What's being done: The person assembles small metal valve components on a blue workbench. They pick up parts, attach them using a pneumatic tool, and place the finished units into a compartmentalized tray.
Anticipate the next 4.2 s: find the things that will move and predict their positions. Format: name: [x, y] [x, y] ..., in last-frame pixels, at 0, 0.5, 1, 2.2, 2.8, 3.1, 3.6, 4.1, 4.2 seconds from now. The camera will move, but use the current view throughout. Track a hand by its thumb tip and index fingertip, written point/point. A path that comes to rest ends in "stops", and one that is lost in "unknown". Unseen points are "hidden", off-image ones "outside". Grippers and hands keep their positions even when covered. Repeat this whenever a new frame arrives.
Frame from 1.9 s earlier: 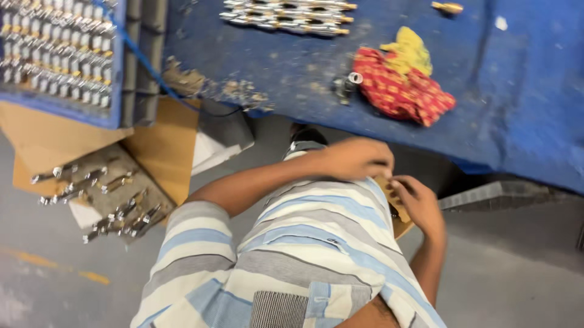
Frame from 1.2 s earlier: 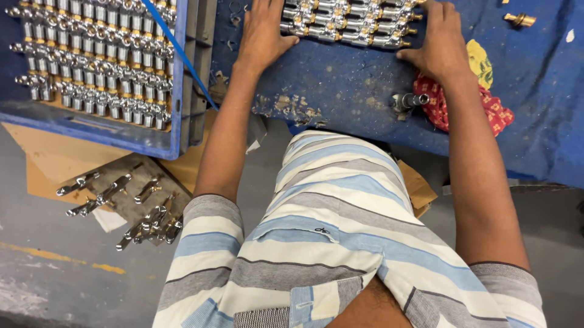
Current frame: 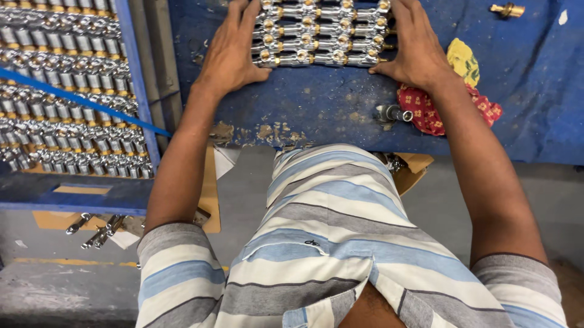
bunch of chrome valve bodies: [321, 35] [321, 36] [302, 42] [291, 51] [295, 47] [290, 48] [287, 49] stops
left hand: [267, 73]/outside [265, 69]/outside [261, 74]/[244, 5] [262, 80]/[263, 17] [251, 78]/[256, 28] [251, 77]/[255, 29] [256, 81]/[255, 35] [249, 86]/[250, 32] [248, 82]/[249, 32]
right hand: [375, 71]/outside [368, 72]/outside [334, 78]/[358, 3] [317, 82]/[321, 26] [326, 86]/[332, 21] [321, 79]/[321, 20] [316, 83]/[318, 24] stops

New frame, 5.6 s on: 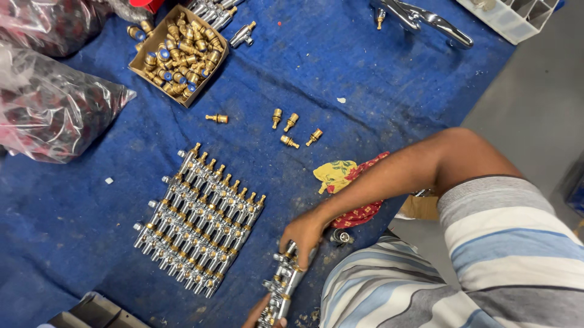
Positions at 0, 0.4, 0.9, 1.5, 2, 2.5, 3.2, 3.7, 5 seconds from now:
bunch of chrome valve bodies: [281, 287] [322, 299] [423, 308] outside outside outside outside outside outside
left hand: [285, 317]/[274, 288] outside/[300, 297] [405, 326]/[390, 300] outside outside outside outside outside outside
right hand: [308, 269]/[288, 256] [369, 292]/[342, 265] [475, 326]/[442, 296] outside outside outside outside outside outside

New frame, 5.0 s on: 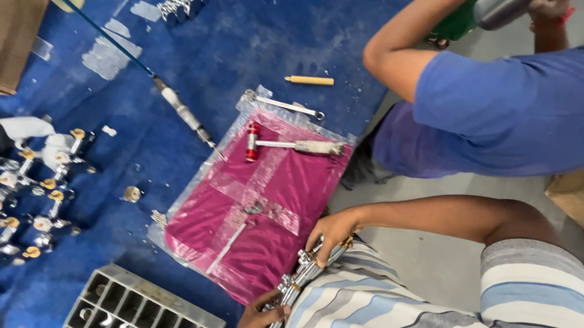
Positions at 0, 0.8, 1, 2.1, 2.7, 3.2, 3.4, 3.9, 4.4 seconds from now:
bunch of chrome valve bodies: [300, 275] [208, 229] [207, 233] [207, 231] [204, 227] [202, 231] stops
left hand: [286, 309]/[281, 292] [226, 268]/[210, 248] [225, 271]/[208, 252] [216, 257]/[190, 237] [191, 246]/[177, 243] [194, 246]/[175, 247] [195, 242]/[176, 244] [196, 241]/[177, 244] [194, 246]/[177, 247]
right hand: [325, 265]/[311, 253] [231, 219]/[213, 212] [233, 220]/[207, 208] [239, 222]/[202, 205] [227, 234]/[198, 214] [222, 237]/[196, 219] [223, 234]/[199, 216] [224, 233]/[200, 215] [222, 237]/[200, 221]

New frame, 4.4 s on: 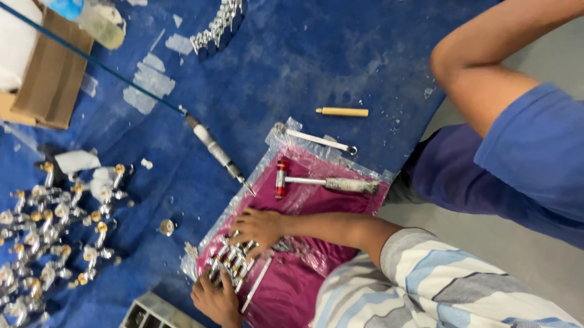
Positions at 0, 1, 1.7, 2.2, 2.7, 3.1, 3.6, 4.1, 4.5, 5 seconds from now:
single chrome valve with brass stem: hidden hidden [319, 273] [317, 271] [310, 268] [311, 269] [305, 322] outside outside [316, 313]
chrome lever tap handle: hidden hidden hidden hidden hidden hidden hidden hidden outside [258, 270]
left hand: [224, 268]/[208, 268] [302, 270]/[283, 266] [329, 273]/[317, 254] [325, 274]/[316, 261] [317, 270]/[310, 261] [318, 269]/[311, 261] [311, 323]/[300, 312] outside outside [320, 318]/[317, 303]
right hand: [250, 262]/[229, 245] [297, 232]/[290, 229] [325, 276]/[322, 268] [331, 253]/[324, 242] outside [549, 94]/[555, 74] outside outside [216, 320]/[204, 315] [523, 128]/[542, 123]

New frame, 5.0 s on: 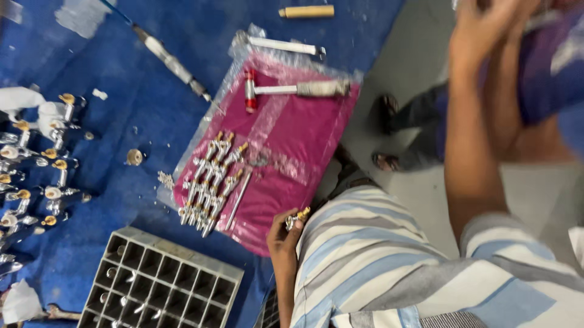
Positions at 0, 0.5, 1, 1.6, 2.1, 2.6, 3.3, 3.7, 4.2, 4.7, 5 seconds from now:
single chrome valve with brass stem: [295, 220] [282, 184] [272, 204] [275, 200] [277, 196] [282, 181] [290, 192] [285, 181] [288, 156] [293, 151] [277, 168]
chrome lever tap handle: [229, 175] [289, 112] [289, 126] [300, 141] [311, 153] [307, 150] [308, 181] [298, 166] [305, 129] [291, 129] [282, 146]
left hand: [299, 222]/[295, 212] [284, 187]/[280, 178] [272, 206]/[267, 196] outside [281, 194]/[271, 188] [290, 187]/[276, 177] [301, 194]/[293, 185] [293, 181]/[285, 172] [293, 158]/[280, 150] [296, 153]/[284, 150] [286, 163]/[271, 165]
right hand: outside [288, 97]/[280, 100] [282, 130]/[282, 137] [506, 1]/outside [316, 153]/[306, 145] [312, 151]/[302, 149] [313, 184]/[305, 178] [306, 166]/[296, 160] [308, 128]/[299, 127] [297, 137]/[291, 136] [285, 151]/[280, 151]

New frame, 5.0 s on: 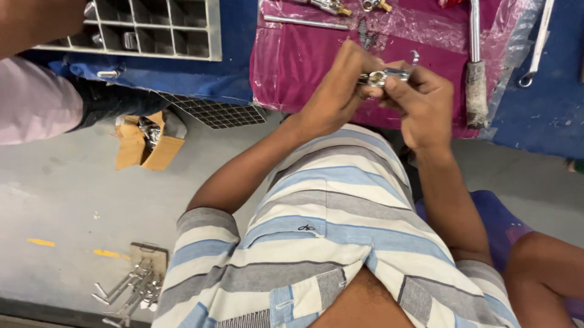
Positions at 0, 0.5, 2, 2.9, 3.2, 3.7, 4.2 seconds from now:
single chrome valve with brass stem: [374, 79] [343, 62] [347, 93] [335, 115] [323, 110] [329, 97] [332, 0]
chrome lever tap handle: [398, 74] [346, 82] [391, 138] [373, 143] [362, 140] [360, 129] hidden
left hand: [382, 91]/[377, 70] [341, 60]/[354, 62] [347, 105]/[357, 96] [337, 120]/[342, 105] [325, 112]/[328, 100] [331, 83]/[339, 85] outside
right hand: [393, 80]/[388, 72] [338, 96]/[355, 66] [378, 144]/[394, 127] [364, 130]/[357, 117] [339, 133]/[341, 120] [345, 126]/[350, 115] [362, 129]/[367, 115]

